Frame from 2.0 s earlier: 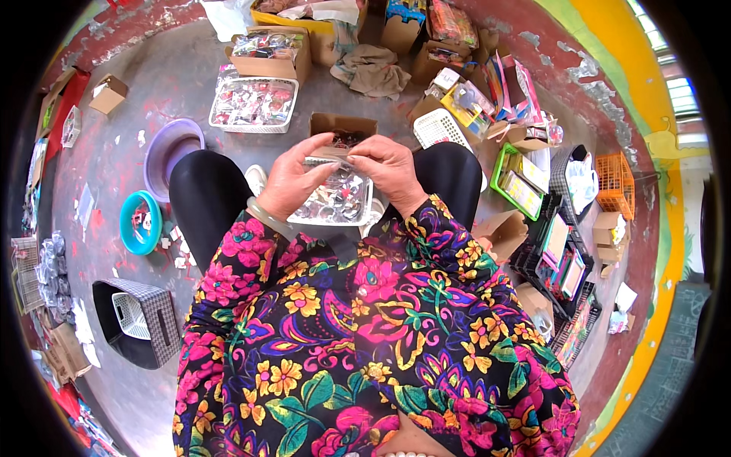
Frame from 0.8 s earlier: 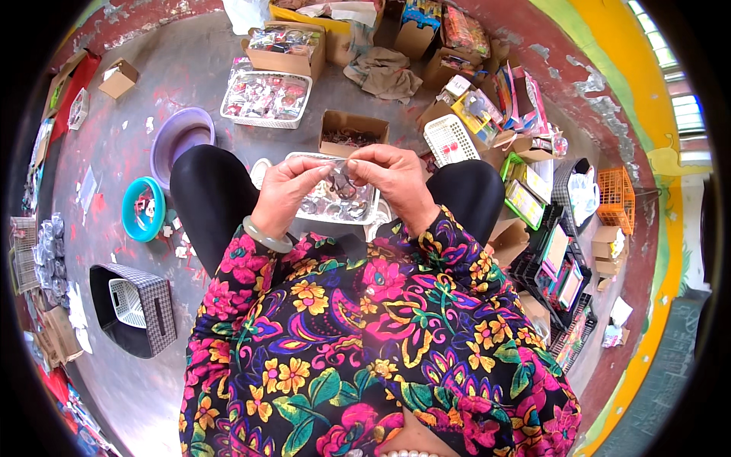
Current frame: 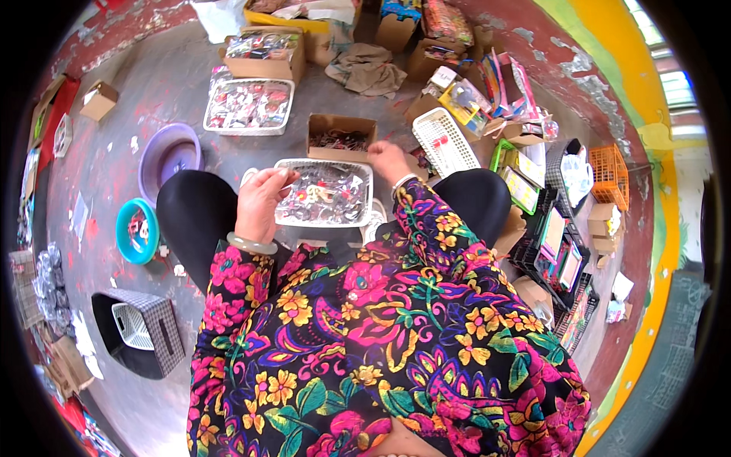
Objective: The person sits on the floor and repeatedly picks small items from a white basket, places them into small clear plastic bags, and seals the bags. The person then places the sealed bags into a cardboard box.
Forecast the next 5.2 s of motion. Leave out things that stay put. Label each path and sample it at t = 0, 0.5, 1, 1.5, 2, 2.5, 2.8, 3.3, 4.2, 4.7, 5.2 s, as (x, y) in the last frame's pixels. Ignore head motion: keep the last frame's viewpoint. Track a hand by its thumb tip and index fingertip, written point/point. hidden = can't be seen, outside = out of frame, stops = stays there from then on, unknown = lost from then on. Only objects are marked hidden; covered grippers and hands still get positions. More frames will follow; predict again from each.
stack of clear bags with red strips: (443, 149) (443, 149) (436, 155) (394, 79) (296, 148) (306, 162) (318, 168) (316, 170) stops
left hand: (281, 172)/(288, 174) (296, 173)/(303, 175) (290, 183)/(295, 187) (297, 155)/(303, 143) (285, 152)/(292, 144) (297, 160)/(302, 148) (314, 166)/(320, 156) (310, 165)/(317, 153) (312, 166)/(319, 156) (312, 171)/(318, 164) (310, 170)/(317, 162)
right hand: (371, 154)/(371, 152) (484, 138)/(485, 137) (449, 167)/(449, 167) (421, 102)/(419, 101) (316, 159)/(313, 151) (324, 151)/(321, 149) (322, 159)/(323, 156) (328, 157)/(331, 153) (325, 162)/(333, 153) (330, 169)/(330, 162) (326, 171)/(320, 161)

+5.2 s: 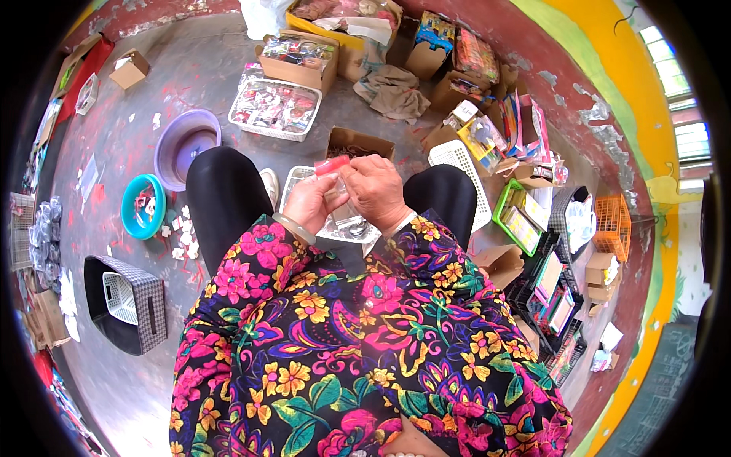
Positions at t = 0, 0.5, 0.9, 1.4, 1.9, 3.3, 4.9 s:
stack of clear bags with red strips: (337, 182) (341, 182) (340, 179) (345, 183) (349, 186) (351, 183) (458, 187)
single clear bag with red strip: hidden hidden hidden hidden hidden (388, 149) (489, 208)
left hand: (333, 176)/(341, 170) (337, 173)/(346, 168) (340, 178)/(347, 170) (342, 181)/(351, 170) (347, 186)/(358, 174) (340, 175)/(350, 168) (322, 177)/(330, 175)
right hand: (349, 179)/(345, 169) (355, 173)/(357, 165) (347, 177)/(348, 169) (359, 165)/(355, 167) (375, 151)/(367, 154) (414, 138)/(404, 138) (491, 187)/(486, 200)

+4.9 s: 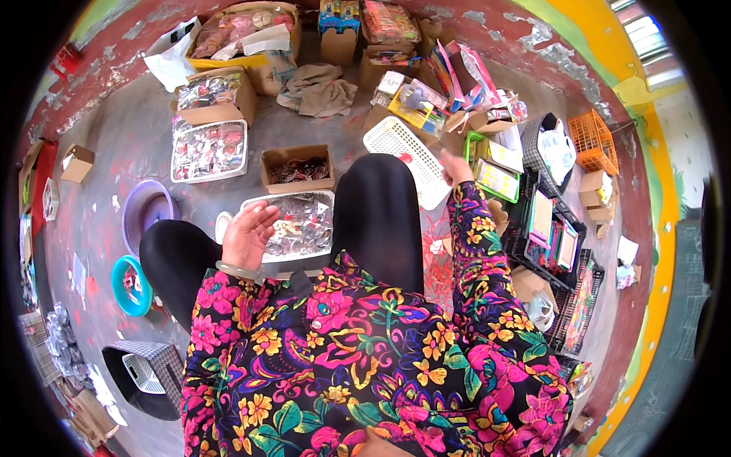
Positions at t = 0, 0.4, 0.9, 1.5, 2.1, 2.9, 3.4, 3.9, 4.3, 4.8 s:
single clear bag with red strip: (448, 171) (343, 183) (302, 195) (290, 201) (292, 202) (290, 205) (294, 201) (294, 205) (293, 204) (285, 205)
left hand: (256, 209)/(264, 203) (253, 191)/(265, 183) (279, 202)/(285, 193) (283, 205)/(286, 197) (285, 196)/(292, 195) (278, 201)/(286, 191) (280, 203)/(289, 196) (283, 204)/(290, 188) (291, 201)/(293, 190) (280, 199)/(284, 191)
right hand: (443, 150)/(442, 164) (356, 103)/(313, 130) (286, 139)/(269, 149) (295, 195)/(291, 196) (300, 191)/(294, 191) (297, 194)/(293, 192) (295, 196)/(292, 194) (290, 207)/(294, 193) (289, 197)/(284, 175) (286, 202)/(271, 176)

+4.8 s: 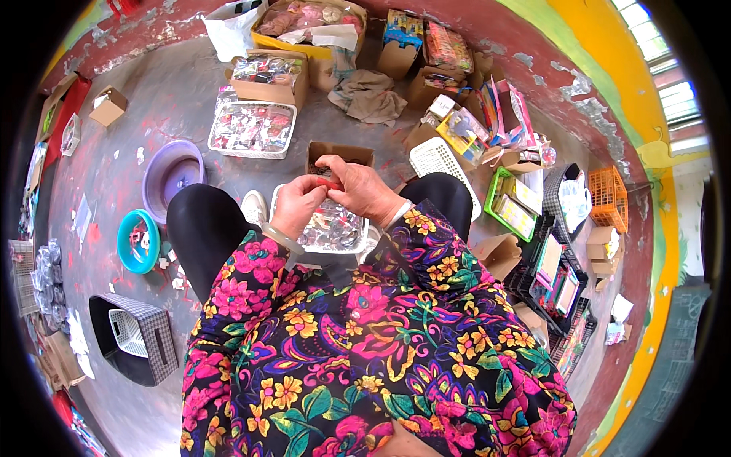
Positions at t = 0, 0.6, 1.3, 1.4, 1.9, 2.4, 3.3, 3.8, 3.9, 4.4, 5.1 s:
single clear bag with red strip: (328, 197) (313, 193) (318, 199) (317, 201) (319, 201) (328, 197) (327, 194) stops
thin lilac hair ties with beads: hidden hidden hidden hidden hidden (333, 140) (319, 157) (327, 166) (327, 166) (334, 171) (330, 162)
left hand: (323, 190)/(329, 183) (302, 185)/(309, 179) (313, 208)/(323, 203) (312, 209)/(321, 205) (315, 207)/(326, 203) (320, 196)/(330, 192) (328, 186)/(335, 190) (317, 180)/(327, 178) (316, 179)/(324, 179) (316, 173)/(329, 175) (329, 179)/(334, 178)
right hand: (330, 194)/(323, 165) (326, 164)/(320, 144) (344, 177)/(336, 173) (340, 179)/(333, 174) (342, 175)/(343, 174) (346, 135)/(338, 134) (331, 155)/(322, 156) (338, 167)/(329, 166) (337, 171)/(329, 169) (342, 173)/(331, 173) (337, 167)/(328, 156)

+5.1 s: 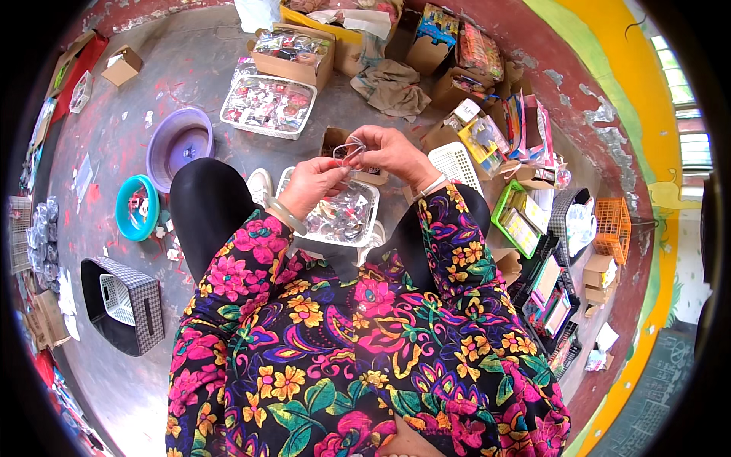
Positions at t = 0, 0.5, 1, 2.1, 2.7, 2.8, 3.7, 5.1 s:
thin lilac hair ties with beads: (348, 152) (337, 143) (341, 149) (345, 158) (346, 163) (346, 163) (346, 176) (345, 184)
left hand: (344, 169)/(349, 169) (337, 158)/(341, 154) (342, 166)/(340, 162) (347, 176)/(349, 166) (341, 175)/(350, 159) (339, 174)/(348, 157) stops
right hand: (356, 158)/(346, 145) (352, 153)/(350, 158) (349, 158)/(350, 161) (352, 158)/(348, 149) (362, 157)/(357, 152) (363, 158)/(358, 153) (359, 167)/(355, 164) (350, 172)/(341, 169)

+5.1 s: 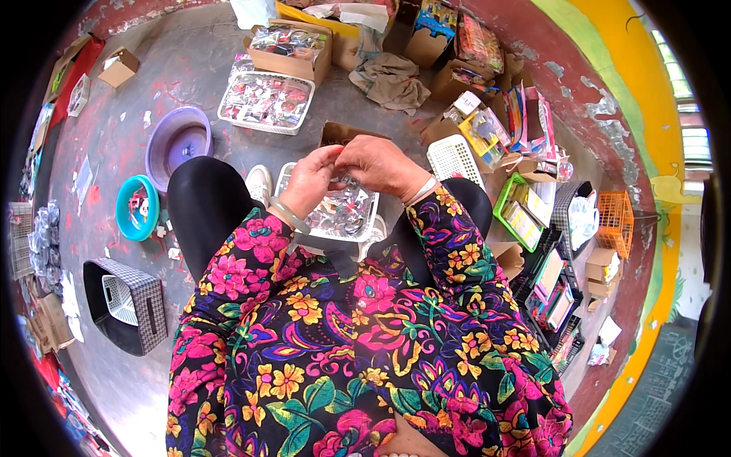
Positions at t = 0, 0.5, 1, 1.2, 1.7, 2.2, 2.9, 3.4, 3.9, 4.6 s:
single clear bag with red strip: (342, 176) (338, 151) (347, 144) (347, 151) (338, 158) (339, 153) (337, 160) (336, 171) (339, 176) (337, 180)
thin lilac hair ties with beads: (343, 179) (339, 154) (348, 149) (346, 155) (338, 162) (338, 162) (338, 170) hidden hidden hidden
left hand: (334, 165)/(343, 148) (322, 147)/(331, 127) (299, 137)/(306, 122) (297, 135)/(304, 122) (322, 139)/(339, 139) (326, 147)/(335, 145) (322, 144)/(337, 144) (325, 147)/(340, 143) (338, 160)/(346, 149) (335, 166)/(340, 156)
right hand: (348, 167)/(339, 164) (350, 141)/(348, 139) (364, 137)/(362, 136) (364, 140)/(363, 136) (360, 135)/(356, 145) (357, 138)/(354, 143) (357, 134)/(353, 143) (343, 149)/(339, 142) (341, 155)/(341, 146) (342, 162)/(346, 159)

